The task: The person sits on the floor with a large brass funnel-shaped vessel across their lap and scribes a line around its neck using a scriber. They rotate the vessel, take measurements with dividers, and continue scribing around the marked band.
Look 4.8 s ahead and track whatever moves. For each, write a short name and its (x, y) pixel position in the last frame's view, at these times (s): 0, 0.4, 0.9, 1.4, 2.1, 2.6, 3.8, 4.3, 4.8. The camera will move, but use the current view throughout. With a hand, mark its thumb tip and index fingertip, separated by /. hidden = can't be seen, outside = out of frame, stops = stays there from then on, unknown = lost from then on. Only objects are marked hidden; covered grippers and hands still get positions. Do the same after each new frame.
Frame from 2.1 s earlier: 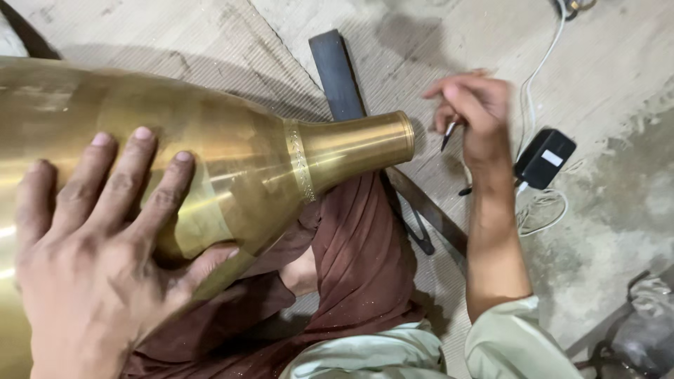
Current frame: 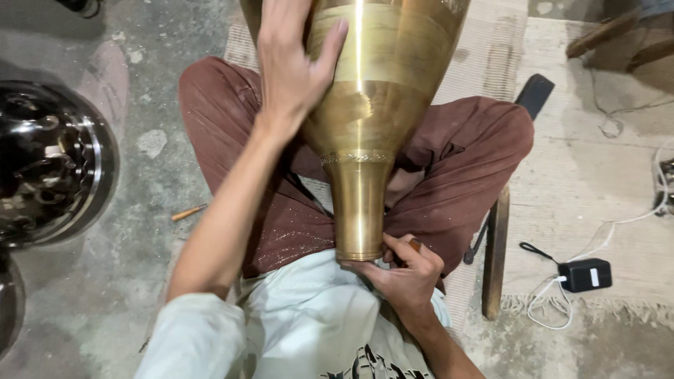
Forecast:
large brass funnel-shaped vessel: (360, 58) (346, 78) (347, 79) (359, 75) (365, 78) (355, 79) (371, 81) (367, 78) (368, 86)
scriber with orange wooden handle: (412, 245) (397, 247) (413, 244) (398, 233) (430, 229) (440, 222) (413, 182) stops
right hand: (350, 257)/(381, 229) (351, 275)/(360, 240) (383, 257)/(383, 234) (356, 256)/(387, 185) (408, 220)/(413, 192) (438, 209)/(442, 187) (388, 182)/(409, 157) (389, 183)/(404, 165) (380, 179)/(391, 173)

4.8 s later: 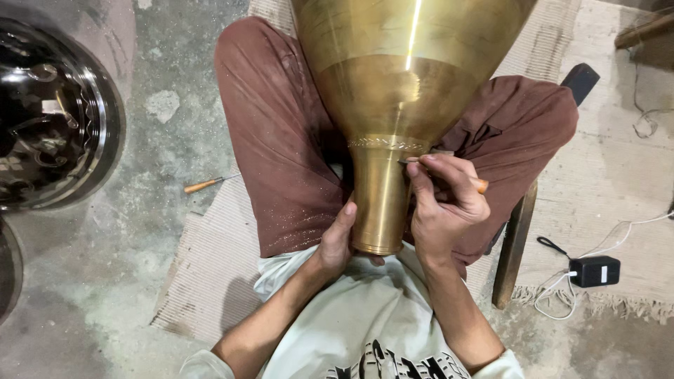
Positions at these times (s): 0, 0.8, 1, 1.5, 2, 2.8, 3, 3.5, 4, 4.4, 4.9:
scriber with orange wooden handle: (448, 174) (452, 172) (453, 172) (453, 172) (453, 174) (451, 180) (451, 178) (450, 183) (447, 192) (445, 193) (443, 208)
left hand: (349, 203)/(381, 187) (354, 204)/(380, 182) (355, 203)/(384, 184) (357, 205)/(382, 183) (359, 204)/(384, 184) (360, 204)/(386, 181) (360, 205)/(384, 180) (361, 199)/(386, 182) (362, 200)/(384, 178) (359, 196)/(386, 178) (359, 196)/(385, 183)
right hand: (411, 164)/(424, 159) (417, 159)/(426, 166) (416, 160)/(427, 168) (417, 160)/(429, 170) (415, 166)/(431, 178) (414, 172)/(438, 193) (415, 171)/(438, 193) (414, 178)/(439, 198) (413, 186)/(439, 205) (412, 188)/(435, 208) (409, 202)/(433, 223)

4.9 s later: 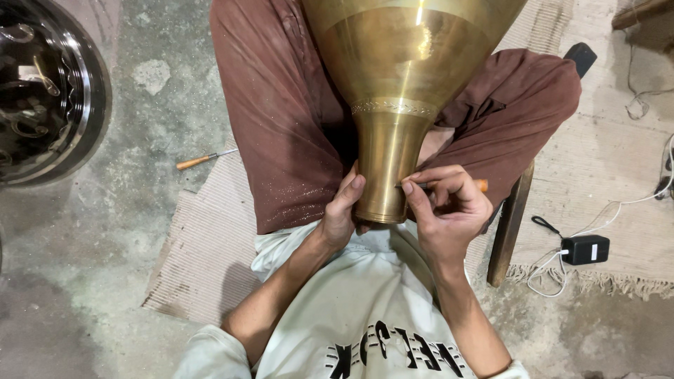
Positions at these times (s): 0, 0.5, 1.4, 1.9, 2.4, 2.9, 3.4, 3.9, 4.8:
large brass funnel-shaped vessel: (405, 37) (404, 39) (404, 40) (398, 34) outside stops
scriber with orange wooden handle: (443, 185) (442, 197) (438, 205) (531, 204) hidden hidden hidden hidden hidden
black metal dividers: hidden hidden hidden (494, 209) (494, 209) (500, 209) (556, 198) (480, 207) (465, 201)
left hand: (358, 174)/(383, 163) (357, 175)/(383, 161) (355, 175)/(379, 155) (319, 179)/(344, 164) (300, 134)/(308, 119) (309, 124)/(306, 113) (350, 148)/(347, 139) (444, 196)/(444, 170) (454, 233)/(453, 224)
right hand: (409, 180)/(433, 201) (407, 193)/(434, 216) (401, 204)/(431, 226) (503, 200)/(521, 205) (465, 226)/(487, 206) (484, 211)/(489, 207) (549, 211)/(535, 206) (475, 212)/(459, 206) (450, 210)/(438, 206)

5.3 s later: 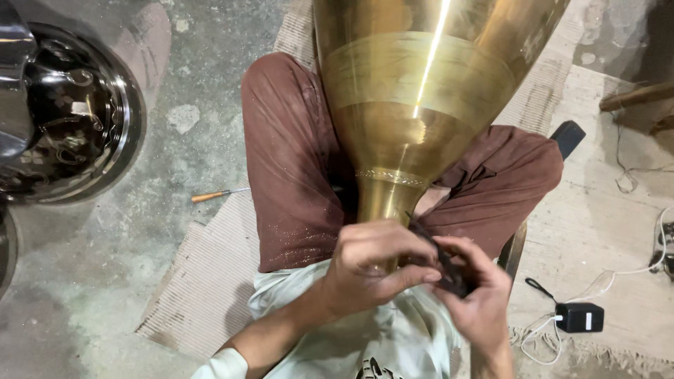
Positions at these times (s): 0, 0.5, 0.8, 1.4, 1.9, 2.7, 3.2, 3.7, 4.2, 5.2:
large brass funnel-shaped vessel: (421, 84) (419, 88) (422, 91) (421, 93) (418, 86) (443, 77) (450, 74) (451, 74) (451, 76) (435, 85)
black metal dividers: (439, 258) (468, 212) (441, 210) (426, 204) (371, 191) hidden hidden hidden hidden (364, 184)
left hand: (437, 278)/(430, 253) (413, 252)/(416, 217) (417, 250)/(426, 204) (417, 249)/(428, 201) (348, 211)/(344, 191) (425, 241)/(414, 195) (433, 241)/(418, 191) (436, 242)/(420, 195) (437, 244)/(418, 194) (421, 242)/(415, 196)
right hand: (438, 274)/(443, 244) (470, 236)/(493, 197) (463, 239)/(471, 196) (461, 241)/(458, 197) (460, 192)/(423, 188) (440, 180)/(437, 171) (434, 177)/(431, 171) (427, 178)/(436, 174) (428, 177)/(437, 172) (474, 171)/(449, 159)

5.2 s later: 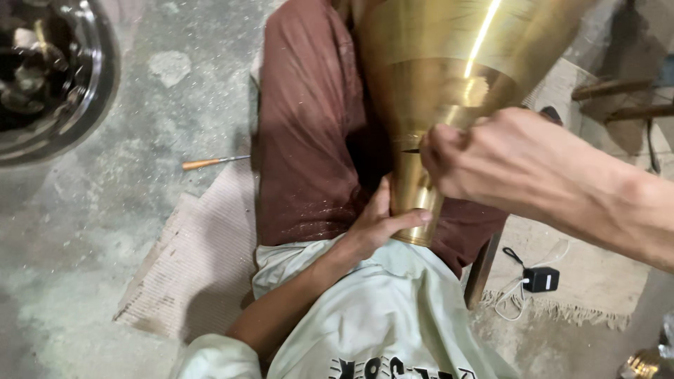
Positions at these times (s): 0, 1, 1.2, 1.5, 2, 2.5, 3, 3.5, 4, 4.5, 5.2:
large brass funnel-shaped vessel: (453, 58) (454, 62) (454, 62) (454, 62) (454, 62) (454, 62) (454, 62) (454, 62) (454, 62) (454, 62) (436, 29)
black metal dividers: (418, 151) (420, 196) (457, 161) (445, 159) (419, 169) (414, 167) (415, 169) (415, 164) (419, 173) (403, 135) outside
left hand: (424, 216)/(411, 171) (407, 158)/(432, 145) (406, 165)/(424, 148) (392, 166)/(409, 150) (373, 165)/(399, 152) (367, 167)/(394, 151) (367, 168)/(394, 151) (369, 164)/(395, 148) (372, 168)/(397, 153) (384, 145)/(387, 132) outside
right hand: (485, 146)/(459, 134) (441, 152)/(449, 139) (492, 149)/(490, 123) (436, 188)/(445, 170) (389, 169)/(401, 159) (381, 165)/(394, 154) (387, 164)/(395, 159) (387, 161)/(396, 154) (388, 165)/(396, 162) (406, 171)/(411, 158) outside

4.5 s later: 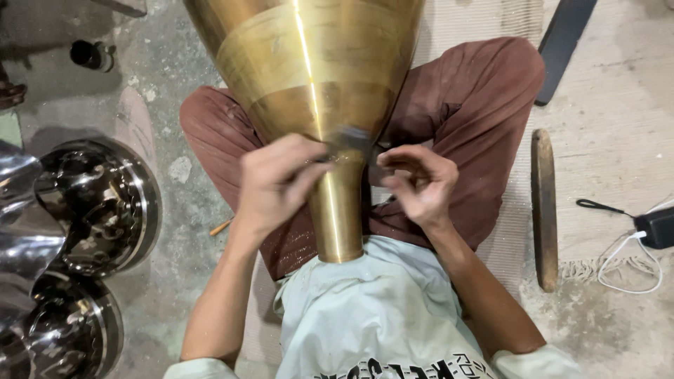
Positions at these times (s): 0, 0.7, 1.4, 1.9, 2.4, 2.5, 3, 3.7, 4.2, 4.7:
large brass funnel-shaped vessel: (316, 68) (314, 39) (310, 45) (317, 48) (324, 66) (326, 62) (336, 36) (267, 81) stops
black metal dividers: (342, 145) outside (179, 66) (132, 25) (142, 52) (143, 56) (197, 62) (361, 97) (395, 103) (377, 109)
left hand: (327, 163)/(322, 151) (188, 5)/(187, 4) (161, 51)/(169, 40) (166, 29)/(168, 17) (159, 58)/(164, 47) (159, 56)/(162, 44) (228, 80)/(231, 72) (344, 155)/(344, 132) (374, 160)/(373, 129) (364, 166)/(355, 133)
right hand: (386, 167)/(388, 151) outside outside unknown

